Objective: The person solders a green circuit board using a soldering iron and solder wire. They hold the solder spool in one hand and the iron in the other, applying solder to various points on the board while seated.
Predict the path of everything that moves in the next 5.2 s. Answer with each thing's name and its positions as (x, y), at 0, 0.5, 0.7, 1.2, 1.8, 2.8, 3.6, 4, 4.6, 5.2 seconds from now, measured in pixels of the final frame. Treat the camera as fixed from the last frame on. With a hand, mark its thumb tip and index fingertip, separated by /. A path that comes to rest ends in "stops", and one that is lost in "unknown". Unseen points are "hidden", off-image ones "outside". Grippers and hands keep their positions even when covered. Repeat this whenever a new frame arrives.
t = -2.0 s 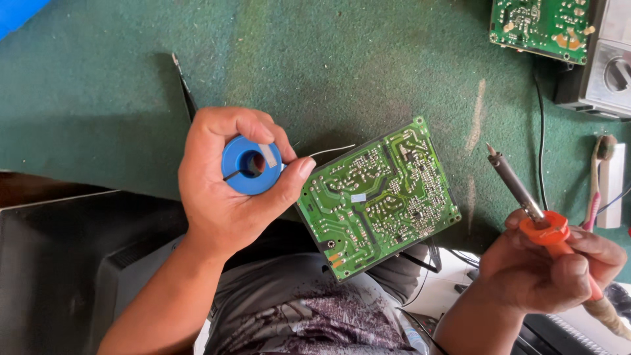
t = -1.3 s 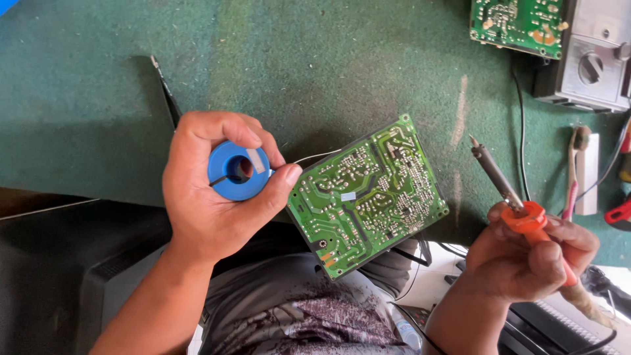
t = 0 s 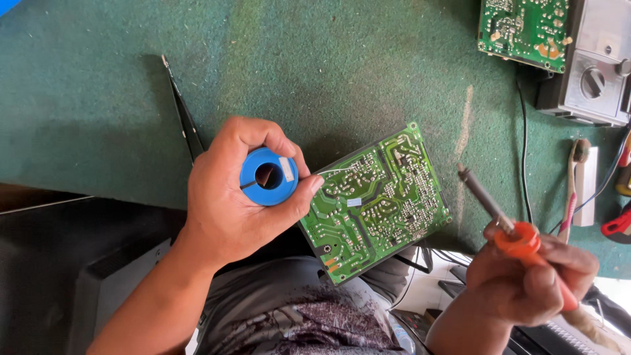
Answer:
blue solder wire spool: (269, 177) (273, 177) (275, 179) (279, 178) (279, 180) (283, 180) (287, 189) (286, 190) (271, 181) (271, 185)
orange-handled soldering iron: (519, 240) (466, 245) (454, 238) (446, 234) (445, 233) (443, 232) (443, 233) (443, 233) (443, 233) (457, 235)
left hand: (319, 177)/(285, 152) (320, 179)/(289, 154) (321, 181)/(292, 157) (323, 179)/(297, 159) (323, 180)/(299, 161) (324, 181)/(302, 162) (330, 181)/(308, 168) (330, 181)/(306, 168) (320, 179)/(290, 160) (305, 186)/(289, 158)
right hand: (544, 270)/(549, 254) (493, 277)/(494, 255) (483, 267)/(482, 245) (474, 259)/(471, 238) (472, 260)/(469, 236) (471, 260)/(470, 235) (471, 260)/(469, 236) (470, 261)/(468, 237) (470, 260)/(468, 237) (483, 263)/(479, 241)

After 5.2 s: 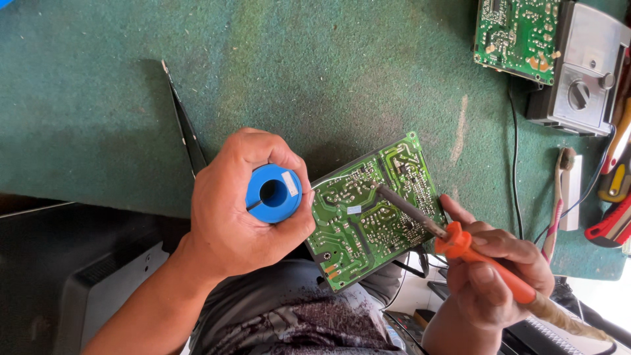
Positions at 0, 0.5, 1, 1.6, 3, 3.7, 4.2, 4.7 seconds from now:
blue solder wire spool: (274, 193) (284, 201) (286, 203) (289, 205) (294, 222) (295, 222) (297, 222) (305, 222)
orange-handled soldering iron: (454, 242) (442, 241) (441, 240) (448, 232) (456, 219) stops
left hand: (307, 194)/(292, 167) (310, 194)/(304, 178) (312, 193)/(304, 178) (313, 194)/(307, 179) (321, 198)/(313, 199) (320, 196)/(312, 198) (321, 195)/(314, 197) (324, 192)/(323, 196)
right hand: (479, 269)/(475, 248) (469, 268)/(467, 245) (471, 267)/(467, 242) (484, 260)/(477, 236) (494, 242)/(487, 219) stops

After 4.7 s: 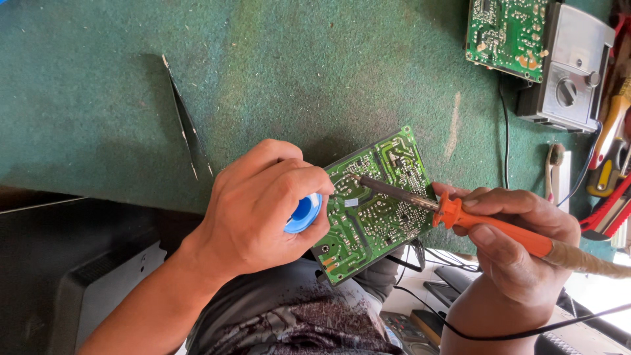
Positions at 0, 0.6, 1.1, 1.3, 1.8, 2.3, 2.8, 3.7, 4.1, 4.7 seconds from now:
blue solder wire spool: (303, 211) (290, 208) (290, 208) (290, 208) (290, 209) (291, 209) (291, 209) (274, 196) (250, 178) (242, 205)
orange-handled soldering iron: (449, 211) (449, 210) (448, 210) (449, 211) (448, 210) (448, 210) (447, 210) (487, 230) (506, 336) (551, 300)
left hand: (322, 183)/(321, 185) (319, 187)/(311, 188) (316, 185)/(306, 183) (316, 185)/(308, 184) (315, 187)/(308, 185) (315, 187)/(308, 184) (316, 186)/(308, 185) (307, 176)/(290, 170) (302, 165)/(260, 151) (300, 176)/(258, 173)
right hand: (483, 232)/(478, 209) (484, 232)/(478, 210) (483, 232)/(477, 210) (482, 232)/(477, 210) (482, 232)/(476, 210) (483, 231)/(477, 209) (483, 230)/(476, 209) (527, 257)/(515, 236) outside/(529, 352) (576, 316)/(570, 312)

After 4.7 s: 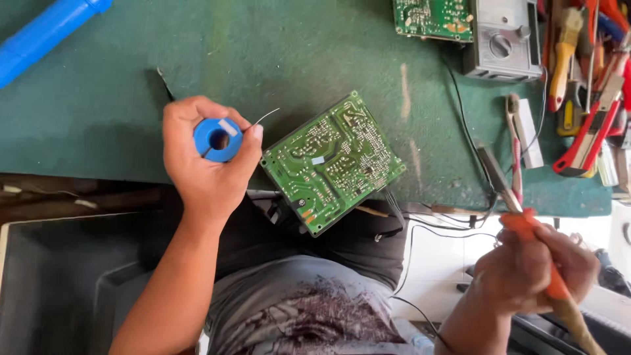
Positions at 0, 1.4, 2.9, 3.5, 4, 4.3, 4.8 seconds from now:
blue solder wire spool: (218, 140) (241, 166) (227, 133) (234, 194) (257, 218) (242, 125) (242, 157)
orange-handled soldering iron: (521, 224) (457, 187) (444, 202) (476, 144) (477, 158) (441, 186) (452, 135)
green circuit board with cable: (333, 163) (338, 154) (333, 145) (344, 143) (344, 136) (345, 132) (346, 131)
left hand: (261, 120)/(225, 112) (273, 173)/(262, 143) (262, 145)/(261, 110) (262, 212)/(277, 168) (281, 238)/(301, 197) (265, 135)/(266, 81) (275, 170)/(269, 116)
right hand: (541, 231)/(542, 233) (423, 241)/(455, 221) (392, 219)/(427, 220) (461, 178)/(455, 167) (433, 182)/(462, 183) (419, 232)/(440, 218) (434, 181)/(454, 167)

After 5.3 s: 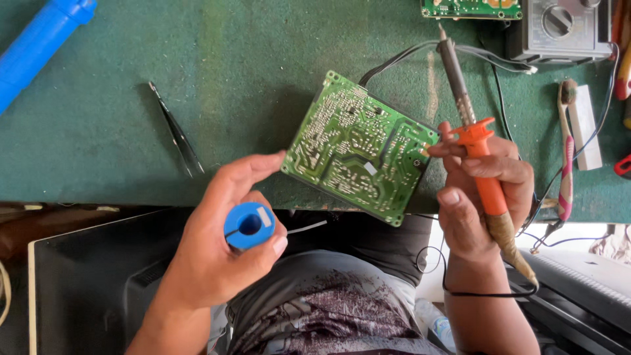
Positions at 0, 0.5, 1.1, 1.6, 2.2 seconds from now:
blue solder wire spool: (249, 226) (319, 274) (246, 194) (239, 163) (232, 160)
orange-handled soldering iron: (474, 135) (420, 260) (496, 185) (581, 230) (470, 175)
left hand: (284, 234)/(274, 162) (353, 285)/(348, 244) (295, 196)/(261, 167) (286, 157)/(247, 134) (276, 156)/(238, 127)
right hand: (450, 193)/(477, 173) (409, 305)/(403, 280) (460, 224)/(486, 222) (575, 238)/(567, 233) (504, 192)/(500, 183)

